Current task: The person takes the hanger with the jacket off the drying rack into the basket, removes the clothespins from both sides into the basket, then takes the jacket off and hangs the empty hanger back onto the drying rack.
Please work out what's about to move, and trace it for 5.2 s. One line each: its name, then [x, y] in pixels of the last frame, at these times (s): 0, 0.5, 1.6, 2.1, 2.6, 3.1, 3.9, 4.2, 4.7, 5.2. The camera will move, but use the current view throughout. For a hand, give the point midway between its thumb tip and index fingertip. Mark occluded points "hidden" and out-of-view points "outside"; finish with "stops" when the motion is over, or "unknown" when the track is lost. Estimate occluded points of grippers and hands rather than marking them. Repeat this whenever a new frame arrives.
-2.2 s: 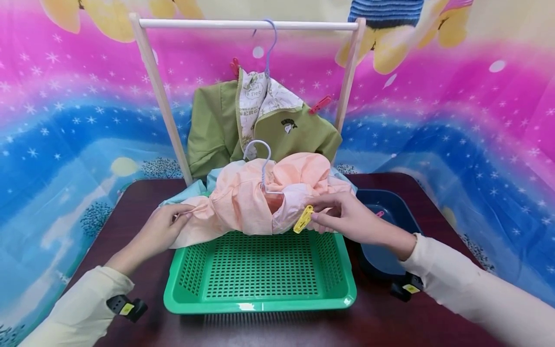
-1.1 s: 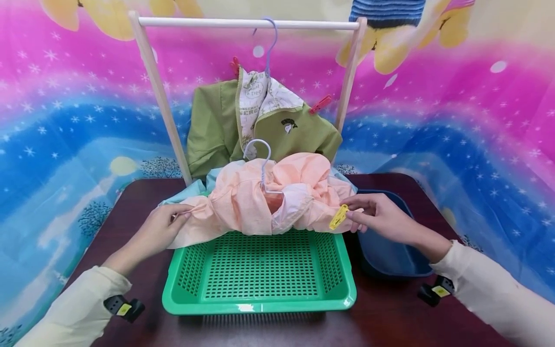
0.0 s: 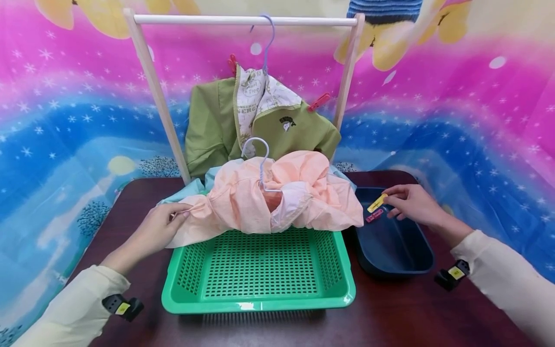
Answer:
yellow clothespin: [377, 202] [373, 217] [372, 227] stops
white wire hanger: [263, 184] [263, 184] [262, 186] [263, 185] [263, 185] [263, 186] [263, 185] [265, 181] [266, 172] [265, 166]
left hand: [192, 211] [192, 211] [193, 211] [193, 212] [193, 212] [193, 212] [204, 206] [200, 205] [198, 200] [194, 194]
right hand: [385, 197] [380, 217] [383, 227] [382, 230] [384, 225] [384, 216] [352, 200] [333, 197] [304, 183] [300, 175]

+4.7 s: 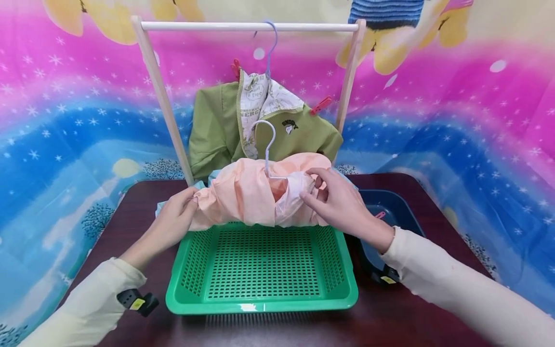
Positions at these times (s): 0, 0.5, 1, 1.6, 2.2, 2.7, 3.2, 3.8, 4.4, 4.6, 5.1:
peach and light blue jacket: [259, 193] [257, 189] [258, 184] [258, 176] [254, 176] [265, 191] [271, 201] [269, 206] [269, 209] [270, 208] [261, 206]
white wire hanger: [268, 174] [268, 169] [253, 155] [231, 139] [235, 129] [258, 159] [261, 164] [262, 172] [269, 178] [270, 176] [268, 169]
left hand: [201, 202] [197, 196] [182, 190] [170, 185] [175, 180] [188, 190] [190, 195] [190, 199] [195, 196] [196, 192] [221, 171]
right hand: [306, 186] [302, 178] [336, 167] [356, 158] [313, 181] [280, 246] [285, 278] [288, 222] [312, 196] [315, 199] [315, 205]

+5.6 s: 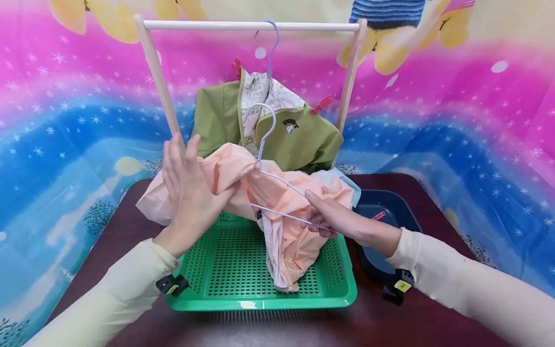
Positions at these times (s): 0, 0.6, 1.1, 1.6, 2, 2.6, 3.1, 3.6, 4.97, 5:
peach and light blue jacket: [265, 202] [264, 201] [263, 198] [272, 203] [271, 215] [271, 220] stops
white wire hanger: [260, 173] [271, 176] [292, 170] [298, 140] [291, 145] [284, 156] [282, 161] [280, 164] [278, 159] [278, 159]
left hand: [221, 159] [181, 164] [164, 157] [198, 171] [259, 215] [272, 262] [275, 270] [275, 272] [275, 259] [275, 259]
right hand: [308, 212] [320, 210] [347, 202] [347, 186] [339, 188] [331, 193] stops

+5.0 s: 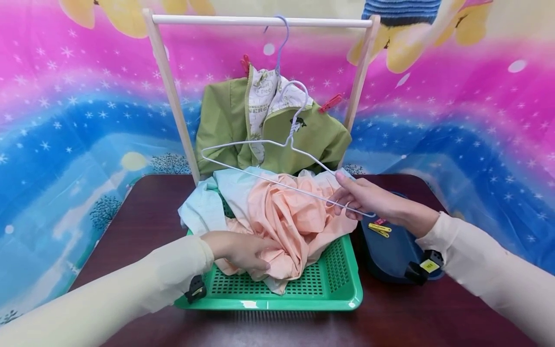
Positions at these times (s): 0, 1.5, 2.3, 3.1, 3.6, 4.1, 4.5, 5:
white wire hanger: [285, 158] [265, 131] [239, 90] [220, 78] [214, 98] [219, 97] stops
left hand: [280, 259] [263, 233] [263, 232] [263, 236] [264, 236] [257, 220] [242, 201] [214, 188]
right hand: [336, 192] [311, 166] [283, 123] [262, 109] [256, 121] [276, 128] [290, 137] [307, 163]

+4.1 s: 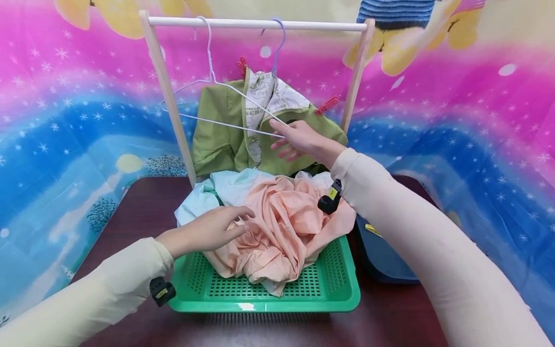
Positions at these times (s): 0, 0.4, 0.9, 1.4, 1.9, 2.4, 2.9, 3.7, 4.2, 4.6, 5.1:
left hand: [254, 222] [239, 202] [211, 190] [209, 185] [224, 191] [221, 172] [246, 176] [259, 243] [248, 193] [237, 194] [238, 191]
right hand: [273, 129] [287, 138] [304, 164] [330, 177] [335, 187] [342, 165] [316, 173] [276, 247] [321, 192] [328, 194] [312, 192]

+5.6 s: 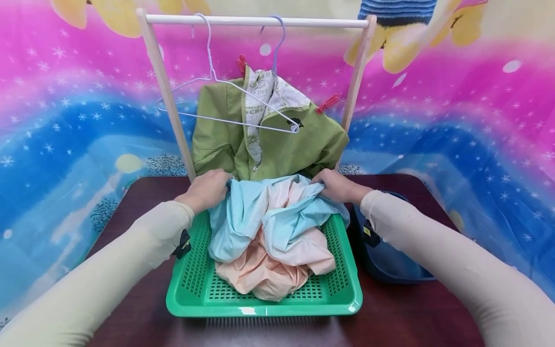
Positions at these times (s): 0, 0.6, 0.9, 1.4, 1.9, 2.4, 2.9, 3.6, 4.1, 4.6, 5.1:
peach and light blue jacket: [274, 231] [274, 227] [275, 216] [269, 211] [268, 242] [267, 246] [267, 248] [266, 245] [267, 251] [267, 254] [267, 258]
left hand: [232, 182] [225, 165] [230, 155] [231, 142] unknown
right hand: [314, 190] [318, 170] [319, 154] [309, 151] [289, 228] [284, 262] [296, 187] [297, 169] [286, 225] [291, 221] [281, 258]

